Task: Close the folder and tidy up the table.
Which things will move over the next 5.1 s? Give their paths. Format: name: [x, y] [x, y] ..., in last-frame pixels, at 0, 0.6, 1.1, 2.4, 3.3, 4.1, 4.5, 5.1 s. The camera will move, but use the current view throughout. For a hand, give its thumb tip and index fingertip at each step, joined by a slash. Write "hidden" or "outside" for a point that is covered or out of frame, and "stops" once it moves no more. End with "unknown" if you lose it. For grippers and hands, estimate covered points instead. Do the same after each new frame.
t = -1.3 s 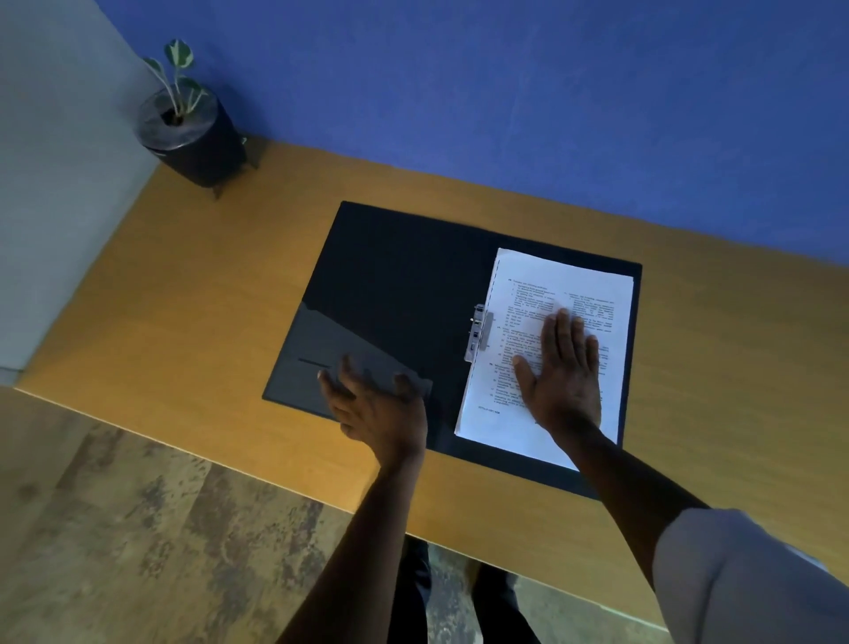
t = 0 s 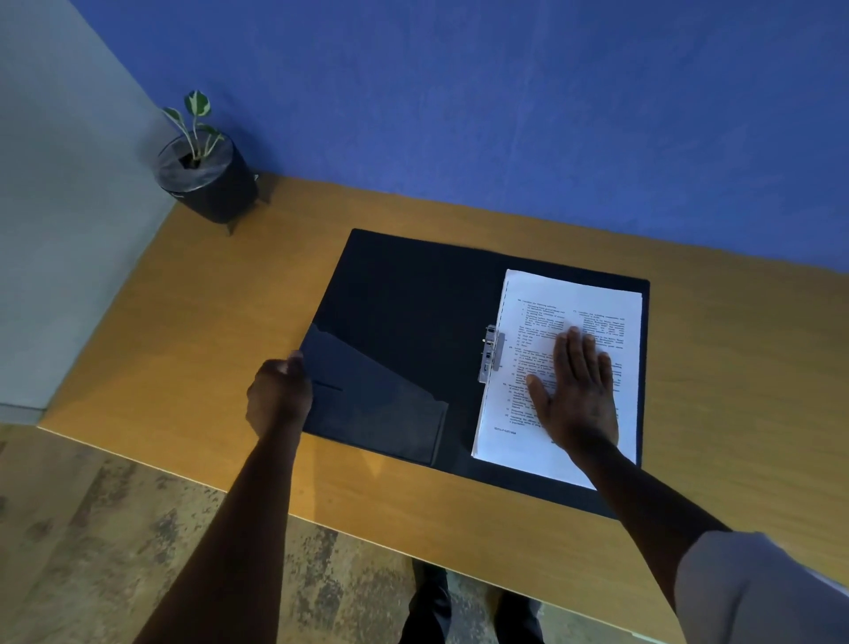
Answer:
black folder with white spine label: [471, 365] [481, 364] [520, 366] [607, 388] [578, 384] [568, 384] stops
left hand: [292, 353]/[292, 368] [314, 268]/[333, 280] [443, 239]/[451, 196] [692, 390]/[701, 332] [674, 414]/[667, 374] [654, 424]/[650, 375] [636, 426]/[626, 375] [526, 391]/[504, 347]
right hand: [533, 376]/[567, 336] [534, 376]/[569, 335] [534, 374]/[567, 335] [656, 401]/[676, 359] [676, 404]/[699, 363] [677, 405]/[700, 365] [663, 405]/[698, 366] [624, 419]/[662, 384]

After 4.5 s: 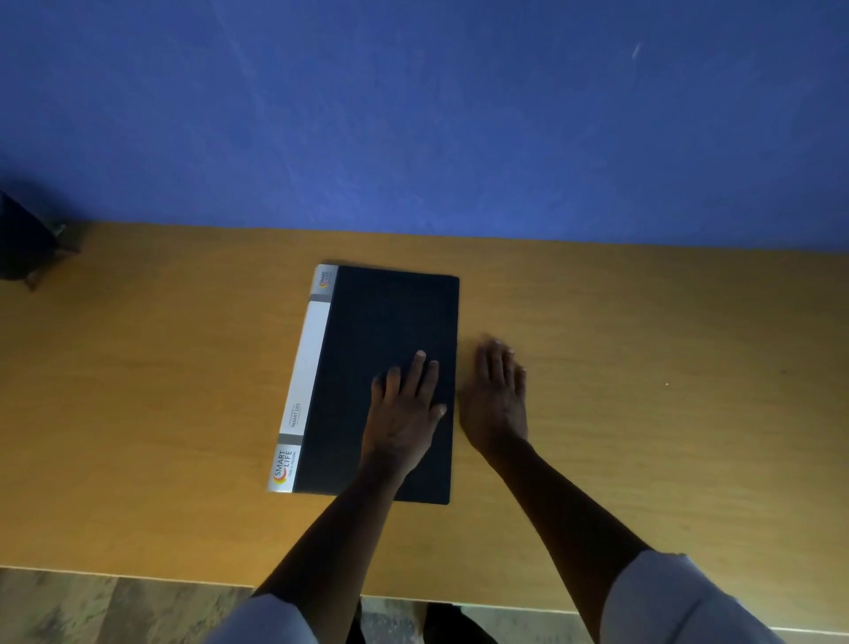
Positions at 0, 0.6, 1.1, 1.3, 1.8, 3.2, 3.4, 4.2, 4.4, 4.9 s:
black folder with white spine label: [371, 380] [371, 380] [369, 381] [371, 380] [369, 379] [243, 328] stops
left hand: [440, 407]/[427, 362] [335, 394]/[312, 356] [320, 383]/[290, 350] [316, 373]/[297, 361] [312, 366]/[291, 359] [176, 319]/[174, 316] [174, 312]/[164, 304] [176, 312]/[163, 304] [182, 315]/[151, 284] [221, 342]/[207, 304]
right hand: [462, 383]/[487, 343] [428, 403]/[458, 365] [428, 404]/[456, 367] [427, 404]/[456, 366] [425, 401]/[454, 365] [290, 327]/[317, 293] [283, 326]/[313, 291] [285, 333]/[313, 300] [278, 332]/[302, 299] [264, 339]/[291, 308]

